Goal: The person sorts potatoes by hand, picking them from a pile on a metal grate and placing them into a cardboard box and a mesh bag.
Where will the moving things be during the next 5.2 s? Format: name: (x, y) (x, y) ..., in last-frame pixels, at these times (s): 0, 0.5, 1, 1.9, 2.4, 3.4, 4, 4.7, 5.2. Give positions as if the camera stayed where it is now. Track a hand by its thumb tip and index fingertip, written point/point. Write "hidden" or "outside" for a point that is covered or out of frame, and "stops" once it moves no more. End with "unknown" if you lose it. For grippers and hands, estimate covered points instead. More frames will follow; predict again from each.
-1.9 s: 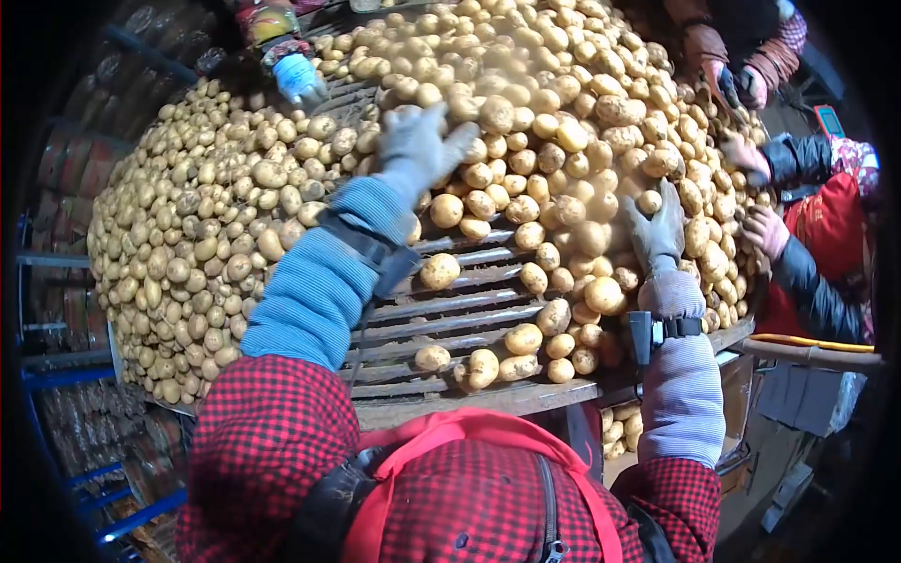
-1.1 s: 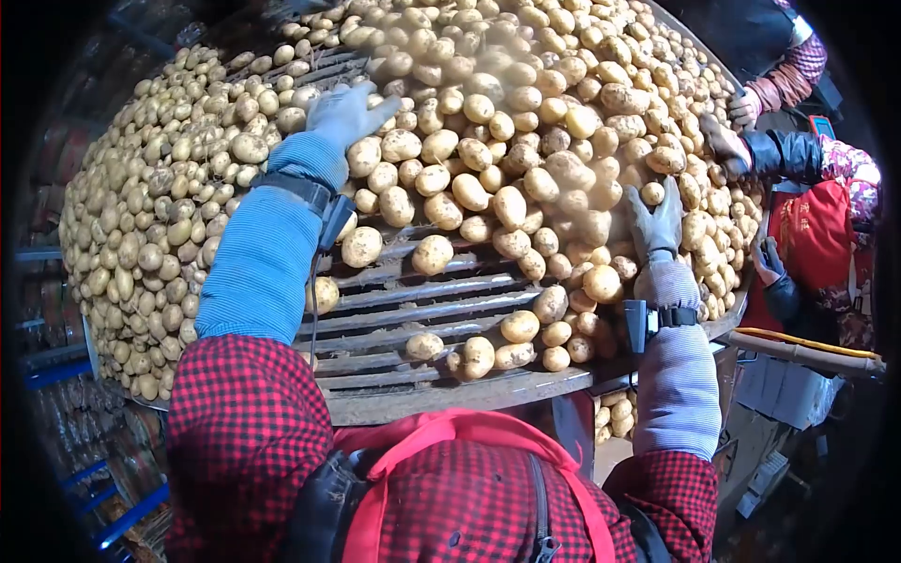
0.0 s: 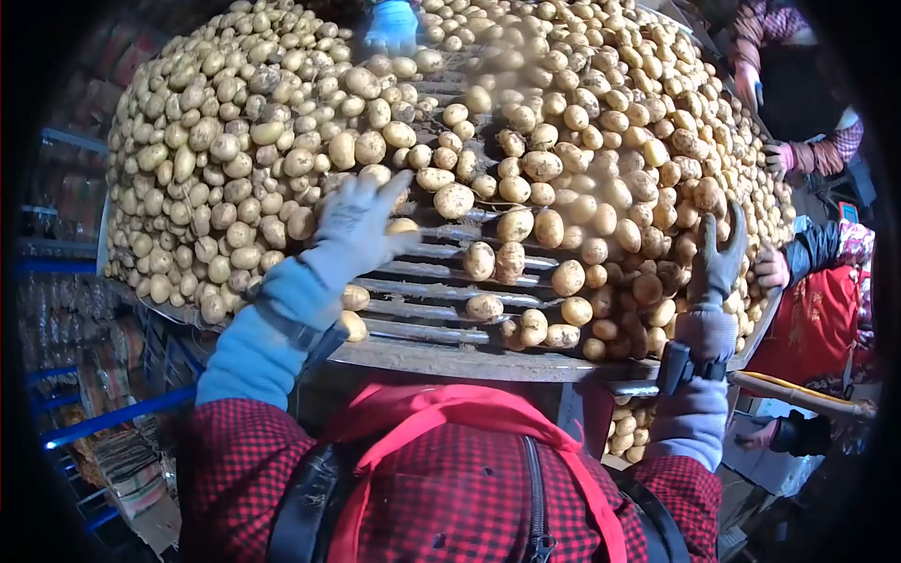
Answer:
handful of small potatoes: hidden hidden hidden hidden hidden hidden (506, 214) (526, 210) (531, 208)
left hand: (412, 239)/(404, 175) (406, 293)/(403, 214) (520, 258)/(532, 190) (538, 187)/(538, 154) (444, 213)/(452, 172) (382, 278)/(393, 241) (437, 131)/(419, 98) (432, 110)/(436, 100) (441, 123)/(446, 95)
right hand: (706, 213)/(729, 200) (428, 165)/(426, 137) (547, 185)/(547, 169) (610, 197)/(587, 178) (583, 225)/(563, 210) (504, 220)/(481, 204) (525, 185)/(484, 181) (556, 184)/(520, 169) (558, 181)/(524, 168)

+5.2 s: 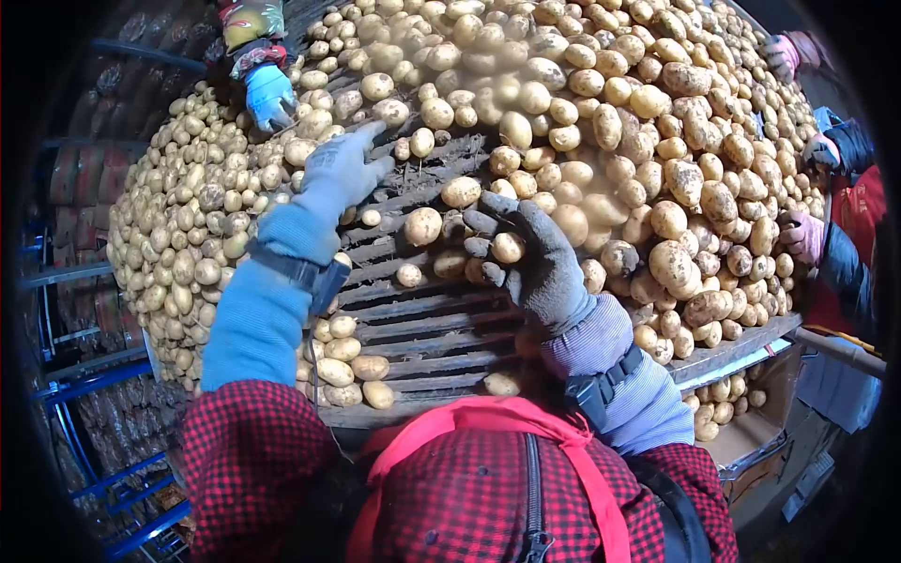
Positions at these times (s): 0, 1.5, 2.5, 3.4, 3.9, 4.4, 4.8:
small round potato: (410, 274) (410, 274) (410, 274) (410, 274) (410, 274) (412, 280) (399, 243)
left hand: (390, 167)/(386, 131) (379, 152)/(381, 123) (397, 171)/(370, 121) (373, 229)/(369, 198) (405, 230)/(402, 200) (408, 297)/(416, 258) (414, 270)/(401, 223)
right hand: (528, 204)/(486, 199) (538, 199)/(487, 192) (562, 226)/(518, 185) (553, 200)/(497, 190) (552, 203)/(493, 191) (552, 219)/(496, 197) (541, 208)/(484, 193)

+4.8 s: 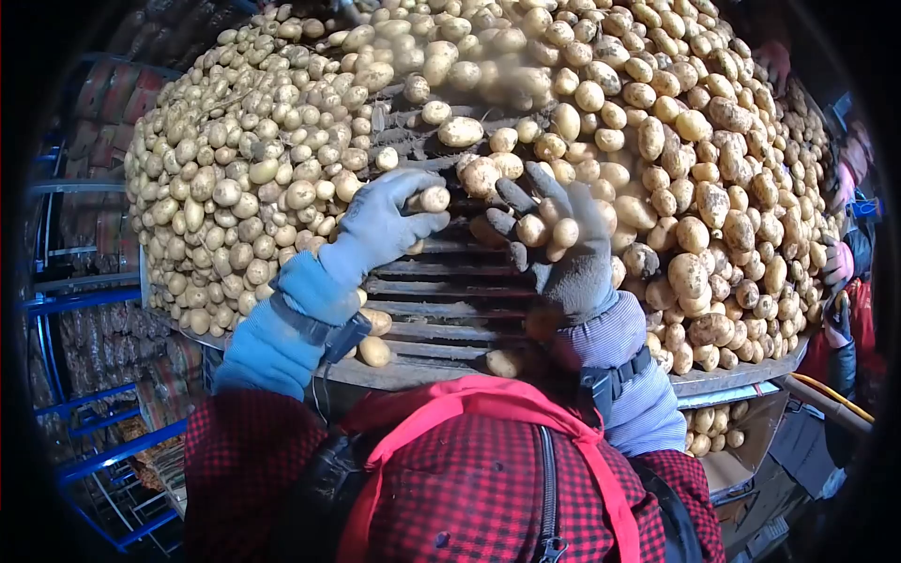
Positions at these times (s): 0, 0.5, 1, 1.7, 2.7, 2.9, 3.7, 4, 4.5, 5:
handful of small potatoes: (545, 232) (550, 231) (555, 227) (558, 226) (551, 231) (549, 242) (561, 222) stops
left hand: (444, 228)/(441, 180) (430, 184)/(412, 140) (383, 135)/(376, 96) (386, 145)/(388, 121) (411, 104)/(395, 85) (408, 114)/(395, 92) (572, 254)/(576, 186) (415, 192)/(399, 149) (334, 114)/(340, 93) (367, 160)/(364, 137)
right hand: (587, 188)/(533, 165) (587, 187)/(531, 167) (594, 186)/(534, 164) (610, 187)/(541, 165) (597, 188)/(535, 164) (582, 191)/(532, 167) (607, 222)/(579, 170) (587, 193)/(550, 158) (603, 207)/(558, 164) (611, 211)/(572, 160)

